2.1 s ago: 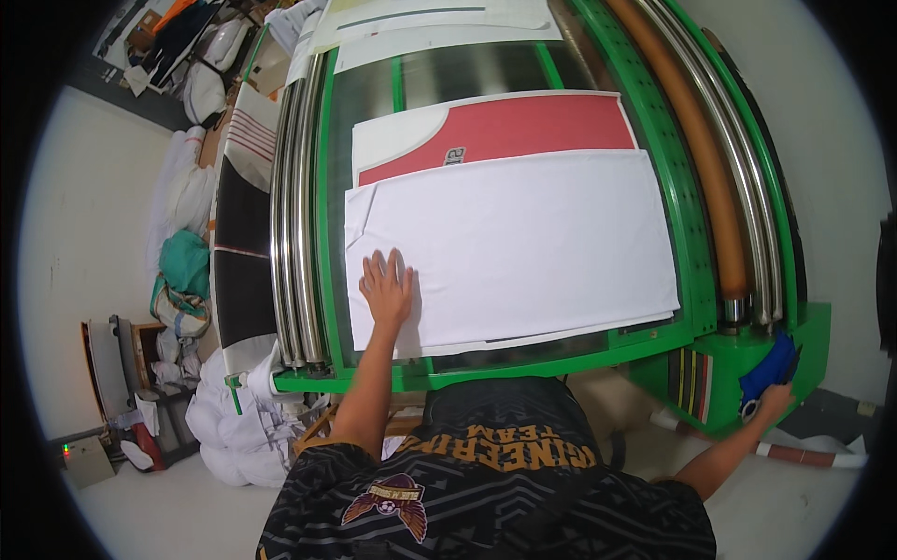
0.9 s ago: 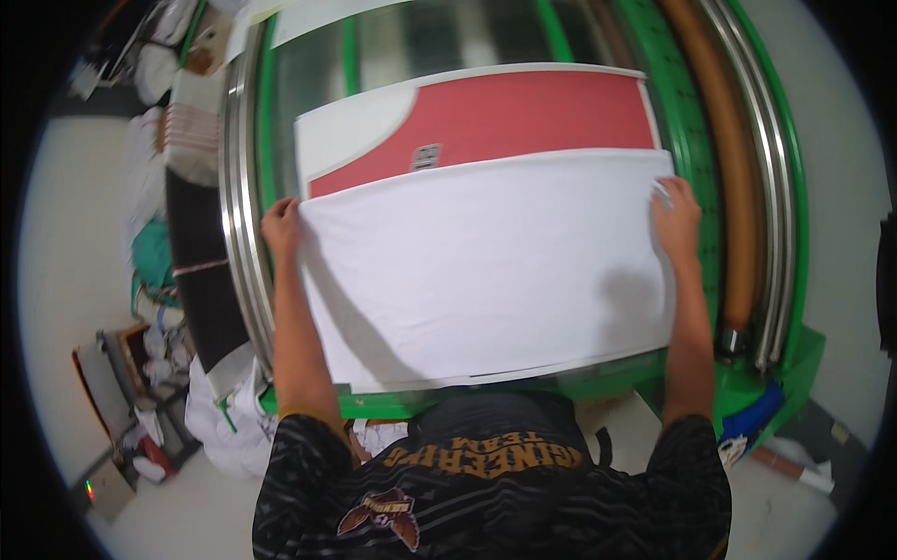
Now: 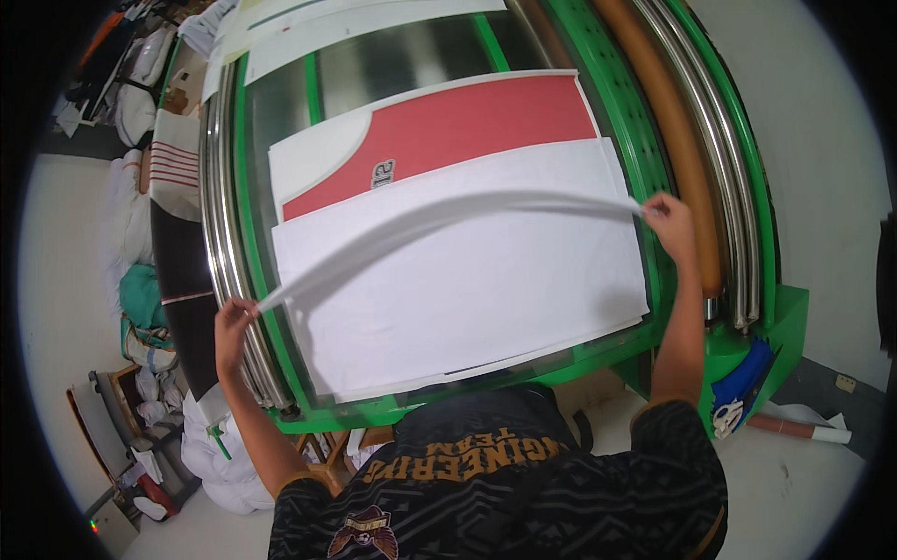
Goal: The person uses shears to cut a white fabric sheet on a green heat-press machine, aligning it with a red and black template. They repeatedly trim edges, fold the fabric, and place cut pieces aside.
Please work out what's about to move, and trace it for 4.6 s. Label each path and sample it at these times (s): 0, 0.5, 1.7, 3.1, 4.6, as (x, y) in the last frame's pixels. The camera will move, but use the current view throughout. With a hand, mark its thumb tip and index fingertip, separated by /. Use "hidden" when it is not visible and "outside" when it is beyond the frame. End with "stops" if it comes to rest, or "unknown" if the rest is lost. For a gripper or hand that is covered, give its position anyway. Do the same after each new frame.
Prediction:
white fabric sheet: (460, 259) (463, 305) (463, 292) stops
left hand: (255, 314)/(251, 314) (330, 457)/(329, 450) (280, 235)/(276, 227) (251, 333)/(249, 328) (270, 239)/(267, 240)
right hand: (644, 214)/(646, 209) (667, 363)/(665, 358) (607, 146)/(606, 135) (678, 203)/(677, 198) (609, 146)/(613, 145)

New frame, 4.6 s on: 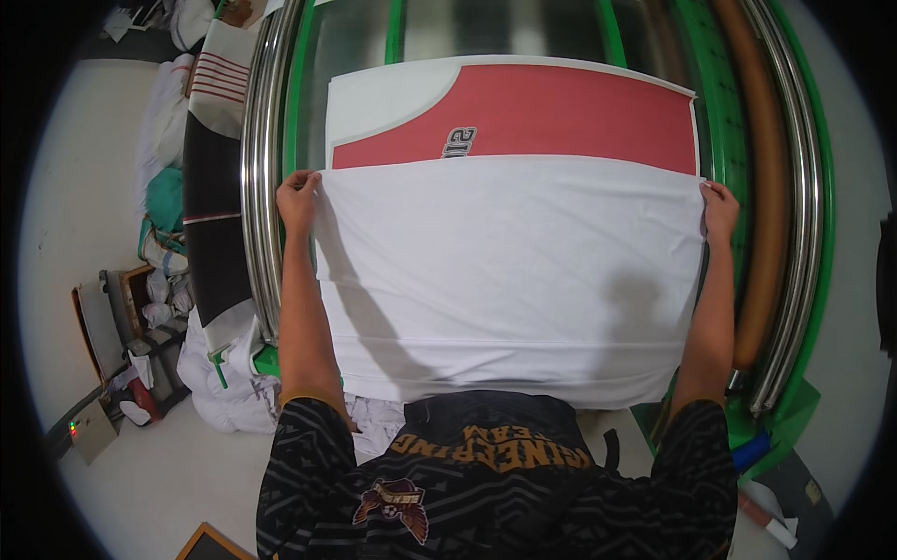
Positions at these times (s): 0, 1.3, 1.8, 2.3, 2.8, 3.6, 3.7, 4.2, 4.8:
white fabric sheet: (507, 283) (529, 325) (549, 490) (536, 556) outside hidden hidden (461, 482) (479, 301)
left hand: (317, 174)/(313, 174) (269, 259)/(266, 252) (150, 321)/(144, 305) (117, 360)/(103, 321) (83, 389)/(76, 369) unknown
right hand: (702, 183)/(705, 182) (750, 274)/(753, 267) (845, 419)/(851, 405) unknown

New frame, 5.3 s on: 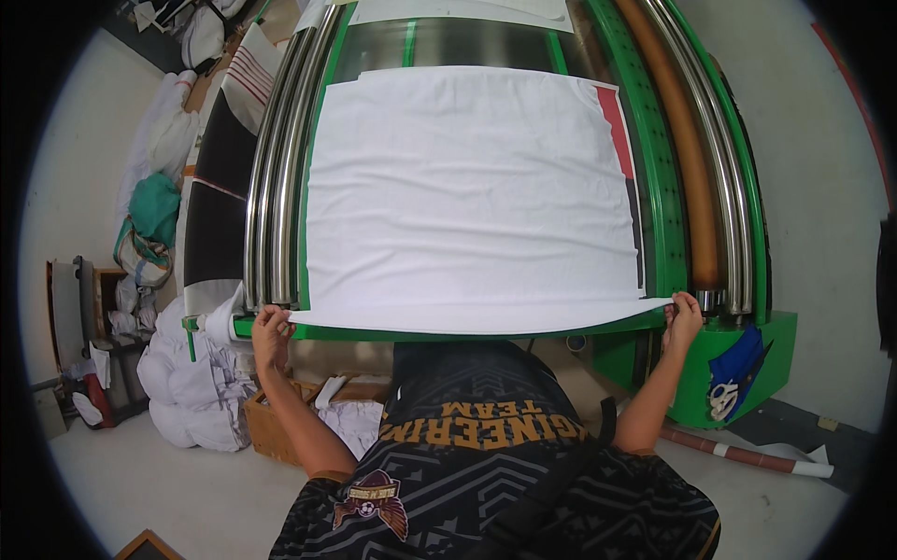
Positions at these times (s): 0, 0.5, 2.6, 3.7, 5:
white fabric sheet: (469, 203) (472, 183) (473, 182) (493, 178) (179, 291)
left hand: (284, 307)/(279, 310) (298, 238)/(297, 236) (470, 280)/(486, 269) (463, 200)/(469, 194) (44, 278)/(49, 269)
right hand: (676, 293)/(680, 292) (657, 221)/(657, 218) (487, 272)/(494, 262) (527, 347)/(528, 345) (510, 502)/(492, 508)

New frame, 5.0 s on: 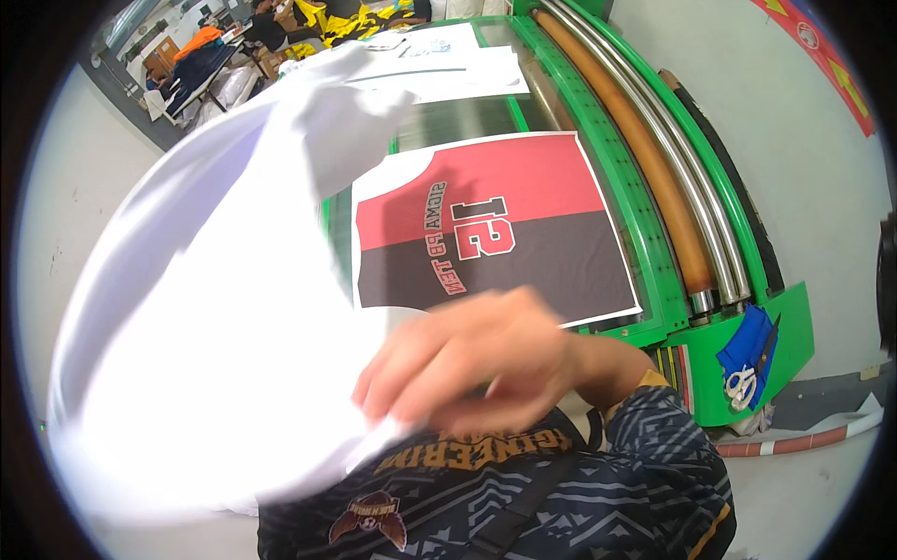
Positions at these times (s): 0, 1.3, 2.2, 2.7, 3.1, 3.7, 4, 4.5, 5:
white fabric sheet: (210, 315) (218, 525) (294, 548) (337, 500) (371, 494) (491, 466) (539, 98) (492, 180) (491, 216)
left hand: (84, 314)/(89, 309) outside outside (257, 544)/(261, 542) (239, 506)/(247, 504) (254, 494)/(275, 491) (140, 180)/(145, 159) (373, 107)/(376, 112) (411, 156)/(405, 160)
right hand: (428, 428)/(401, 418) (199, 438)/(193, 436) (346, 457)/(353, 448) (518, 463)/(515, 461) (653, 446)/(662, 455) (793, 394)/(796, 375) (783, 103)/(781, 81) (544, 83)/(543, 83) (522, 137)/(527, 137)

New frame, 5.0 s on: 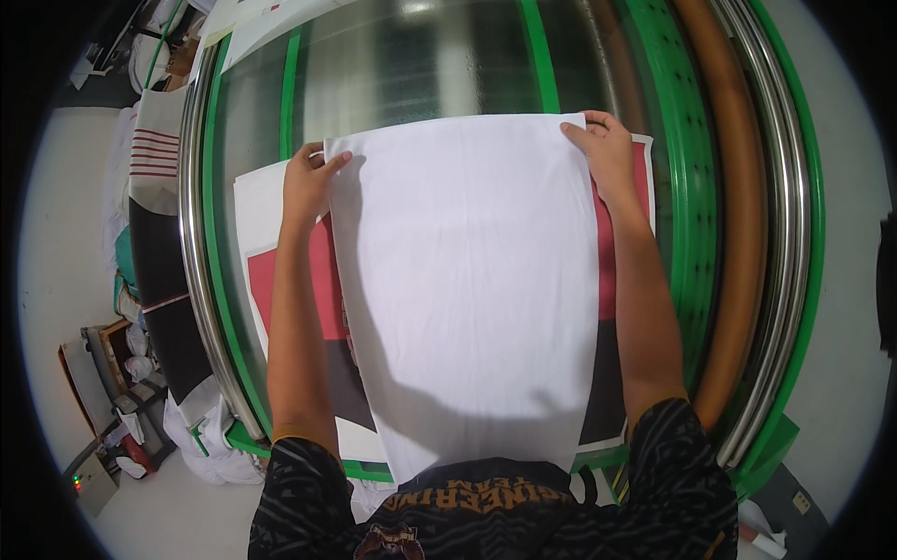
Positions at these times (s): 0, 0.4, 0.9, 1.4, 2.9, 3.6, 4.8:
white fabric sheet: (474, 287) (474, 295) (474, 299) (475, 293) (467, 363) (454, 371) (473, 385)
red and black jersey template sheet: (322, 322) (322, 322) (322, 322) (322, 322) (453, 305) (448, 238) (437, 216)
left hand: (343, 150)/(337, 149) (343, 134)/(334, 121) (345, 130)/(334, 125) (347, 124)/(334, 119) (440, 425)/(432, 399) (428, 413)/(420, 389) (405, 420)/(374, 402)
right hand: (564, 125)/(573, 121) (567, 106)/(571, 104) (560, 111)/(581, 97) (565, 107)/(587, 94) (503, 421)/(508, 395) (484, 412)/(488, 389) (684, 511)/(698, 511)

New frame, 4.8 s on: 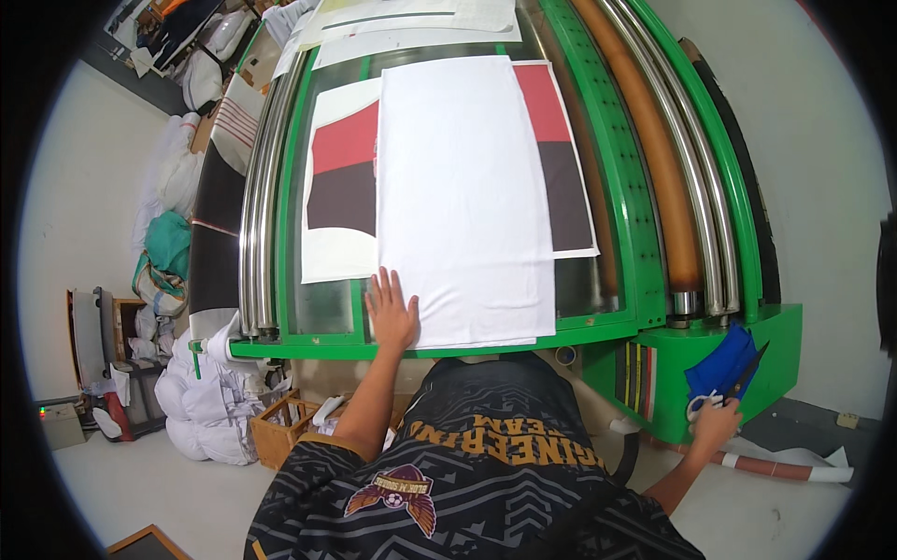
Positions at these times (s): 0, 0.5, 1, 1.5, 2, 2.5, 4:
white-handled shears: (730, 389) (748, 392) (657, 279) (607, 276) (592, 273) (568, 273) (512, 267)
left hand: (413, 297)/(390, 272) (436, 299)/(420, 272) (425, 280)/(395, 265) (526, 308)/(480, 288) (530, 312)/(479, 292) (531, 309)/(479, 292) (532, 307)/(496, 295)
right hand: (711, 399)/(728, 399) (737, 405)/(754, 398) (682, 297)/(663, 307) (633, 298)/(622, 281) (617, 292)/(608, 275) (593, 290)/(590, 274) (536, 287)/(540, 268)

